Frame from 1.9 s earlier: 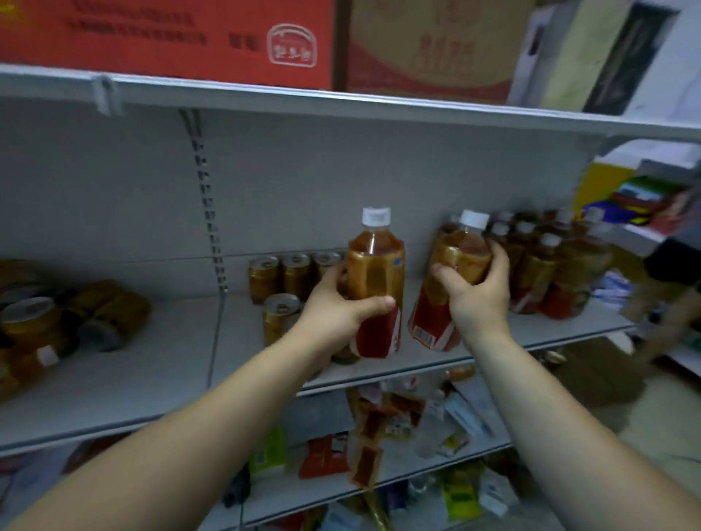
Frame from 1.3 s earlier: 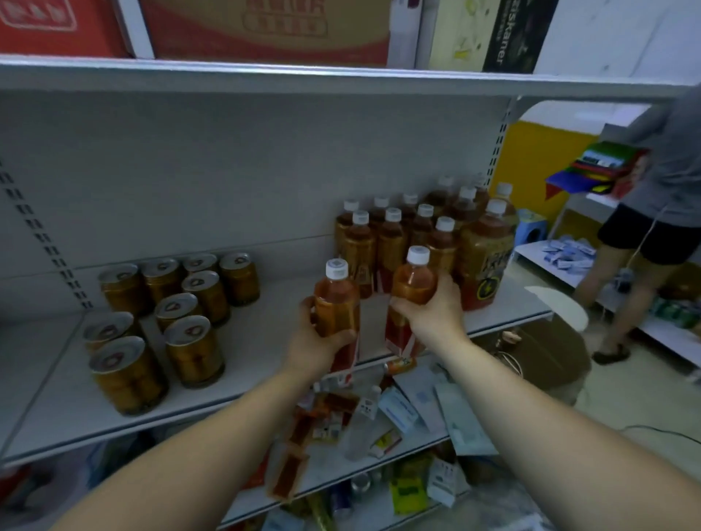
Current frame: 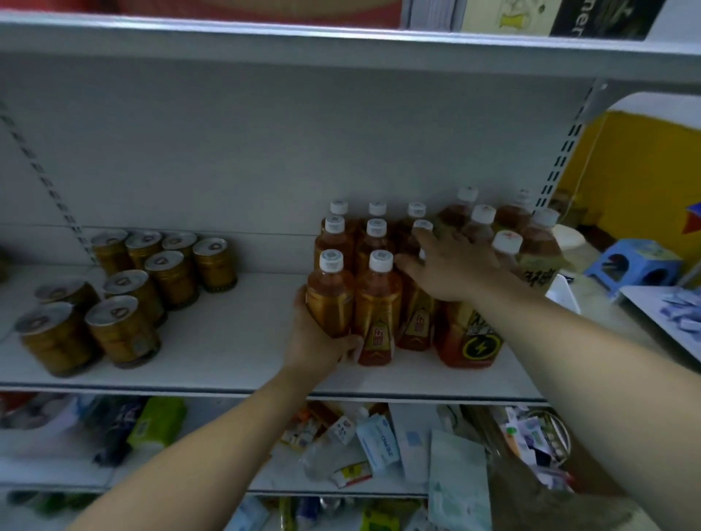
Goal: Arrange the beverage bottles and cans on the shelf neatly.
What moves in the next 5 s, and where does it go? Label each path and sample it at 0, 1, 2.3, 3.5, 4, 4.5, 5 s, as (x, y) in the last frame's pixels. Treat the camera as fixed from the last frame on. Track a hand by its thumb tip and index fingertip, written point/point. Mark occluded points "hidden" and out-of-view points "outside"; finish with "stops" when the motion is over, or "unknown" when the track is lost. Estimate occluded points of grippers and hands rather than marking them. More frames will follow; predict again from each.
amber tea bottle with white cap: (331, 303) (334, 289) (331, 278) stops
gold drink can: outside outside outside outside outside outside (113, 408)
left hand: (363, 339)/(316, 283) (345, 324)/(320, 281) outside outside outside outside outside/(18, 313)
right hand: (394, 253)/(414, 225) (365, 259)/(377, 225) (108, 274)/(146, 243) outside outside outside (63, 407)/(134, 354)

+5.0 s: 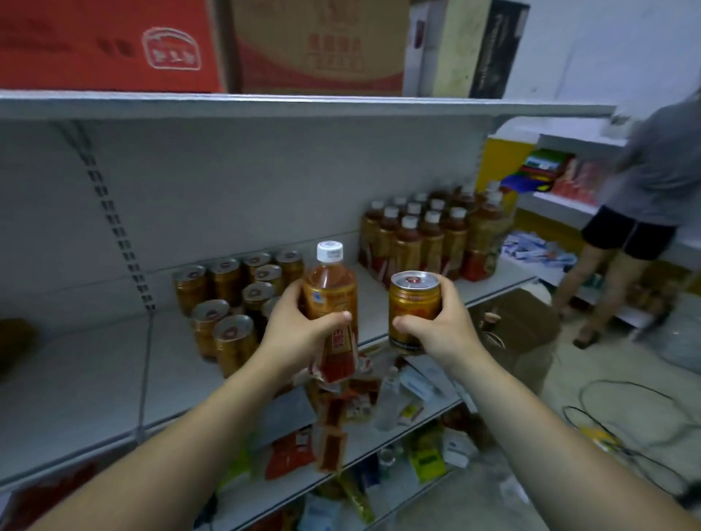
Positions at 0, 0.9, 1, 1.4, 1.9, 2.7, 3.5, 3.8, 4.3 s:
amber tea bottle with white cap: (331, 313) (419, 274) (422, 271) (427, 267) stops
gold drink can: (414, 310) (467, 264) (468, 263) (486, 248) (444, 255) (305, 286) (301, 280) (302, 273) (278, 267)
gold drink can: (211, 326) (211, 326) (211, 326) (211, 326) (211, 326) (215, 302) (212, 289) (211, 290) (198, 297)
gold drink can: (235, 344) (235, 344) (235, 344) (235, 344) (231, 340) (231, 346) (225, 329) (223, 332) (217, 339)
left hand: (351, 313)/(329, 280) (426, 284)/(419, 260) (432, 281)/(421, 256) (438, 272)/(416, 243) (320, 295)/(291, 276) (250, 297)/(219, 289) (255, 297)/(249, 285) (247, 291)/(220, 279) (240, 293)/(213, 278)
right hand: (391, 319)/(416, 275) (449, 283)/(466, 256) (450, 282)/(466, 254) (455, 270)/(462, 240) (396, 284)/(403, 243) (291, 313)/(286, 292) (284, 313)/(283, 283) (290, 300)/(295, 267) (278, 275)/(275, 267)

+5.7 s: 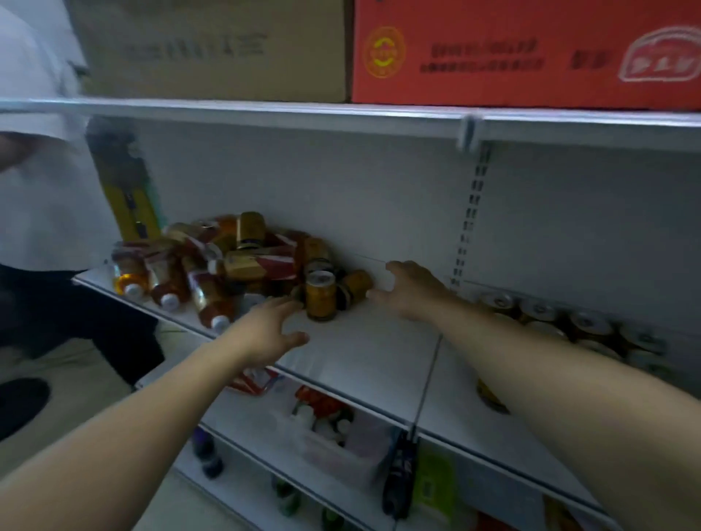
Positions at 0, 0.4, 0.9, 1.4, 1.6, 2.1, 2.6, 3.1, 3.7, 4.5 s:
amber tea bottle with white cap: (209, 299) (209, 299) (211, 302) (203, 296) (201, 286) (194, 257) (280, 276) outside outside outside
amber tea bottle with white cap: (257, 264) (257, 264) (249, 262) (252, 262) (258, 266) (261, 271) (377, 314) outside outside outside
left hand: (312, 332)/(303, 297) (205, 304)/(192, 284) (193, 315)/(222, 280) (197, 302)/(221, 275) (195, 298)/(210, 261) (195, 260)/(195, 238) (295, 272)/(295, 252) outside outside outside
right hand: (364, 290)/(387, 261) (258, 273)/(281, 249) (249, 277)/(255, 240) (241, 281)/(271, 244) (244, 284)/(281, 252) (254, 277)/(267, 263) (372, 290)/(415, 286) outside outside outside

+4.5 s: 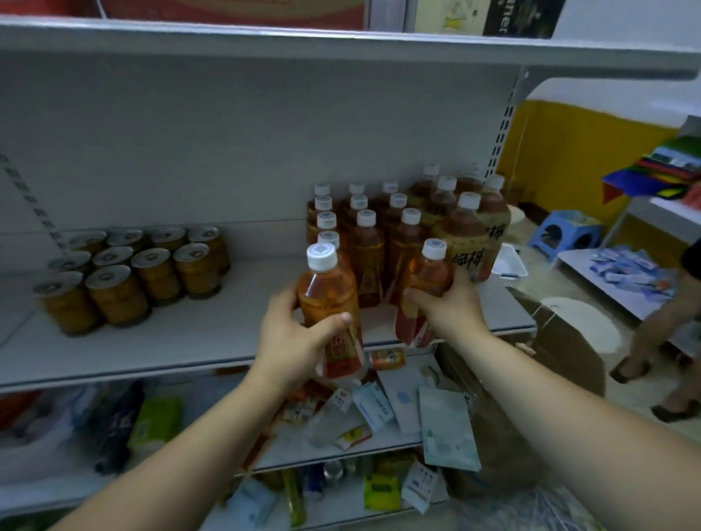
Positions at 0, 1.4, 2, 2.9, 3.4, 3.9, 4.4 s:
amber tea bottle with white cap: (332, 254) (328, 279) (321, 279) (330, 282) stops
amber tea bottle with white cap: (331, 312) (373, 297) (367, 295) (375, 283) stops
amber tea bottle with white cap: (424, 292) (419, 284) (416, 281) (418, 276) (415, 288) stops
left hand: (347, 313)/(320, 283) (377, 307)/(342, 262) (367, 334)/(337, 280) (374, 312)/(317, 277) (241, 313)/(224, 268) outside outside
right hand: (407, 288)/(431, 265) (402, 284)/(429, 243) (380, 298)/(433, 241) (393, 285)/(433, 243) (299, 241)/(323, 203) outside outside

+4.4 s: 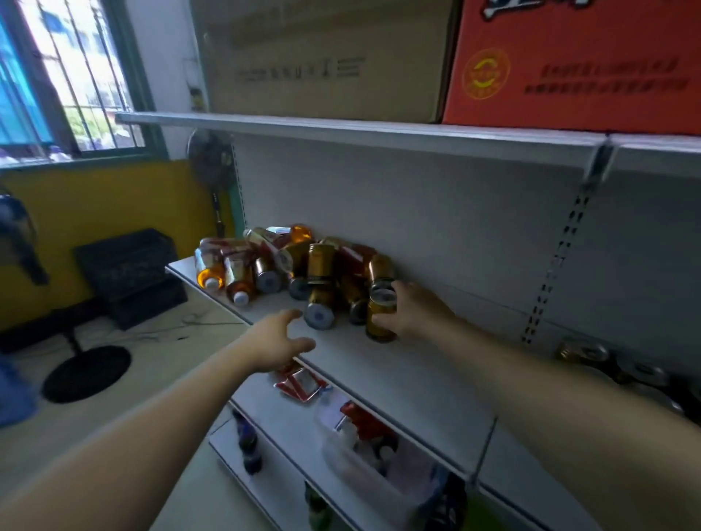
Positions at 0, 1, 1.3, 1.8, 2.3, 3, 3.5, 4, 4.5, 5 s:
gold drink can: (321, 263) (320, 255) (318, 260) (379, 308) (659, 521) (634, 509) (626, 502) outside outside outside
gold drink can: (382, 314) (384, 326) (383, 335) (454, 359) outside outside outside outside stops
left hand: (316, 339)/(300, 307) (323, 275)/(320, 241) (325, 280)/(322, 247) (387, 332)/(387, 281) outside/(665, 440) outside/(624, 453) outside/(591, 433) outside/(673, 498) (642, 489)/(597, 401) (661, 504)/(619, 402)
right hand: (366, 319)/(389, 291) (368, 314)/(397, 294) (366, 322)/(397, 301) (428, 337)/(490, 325) outside outside (674, 508)/outside outside outside outside

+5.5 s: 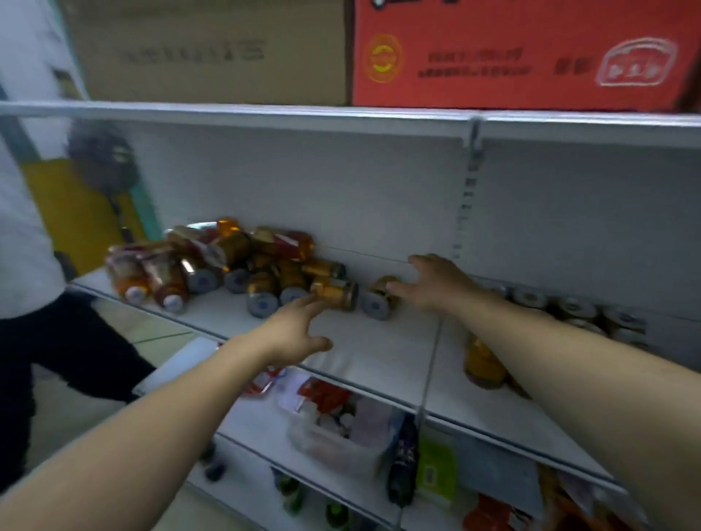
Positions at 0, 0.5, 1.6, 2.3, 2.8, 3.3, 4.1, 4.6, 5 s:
amber tea bottle with white cap: (197, 243) (197, 243) (205, 245) (208, 228) (267, 242) (372, 325) (432, 354) (548, 390) outside
gold drink can: (229, 251) (229, 251) (232, 243) (243, 239) (316, 259) (443, 398) (485, 381) stops
left hand: (332, 340)/(330, 295) (183, 304)/(174, 274) (185, 223)/(178, 220) (203, 220)/(198, 200) (259, 237)/(261, 200) (359, 327)/(378, 275) (432, 377)/(438, 310) (547, 407)/(545, 341) (671, 492)/(638, 431)
right hand: (384, 282)/(410, 258) (227, 244)/(251, 223) (216, 250)/(246, 226) (234, 235)/(257, 215) (304, 239)/(346, 227) (422, 351)/(492, 351) (460, 367)/(493, 349) (536, 345)/(560, 343) outside

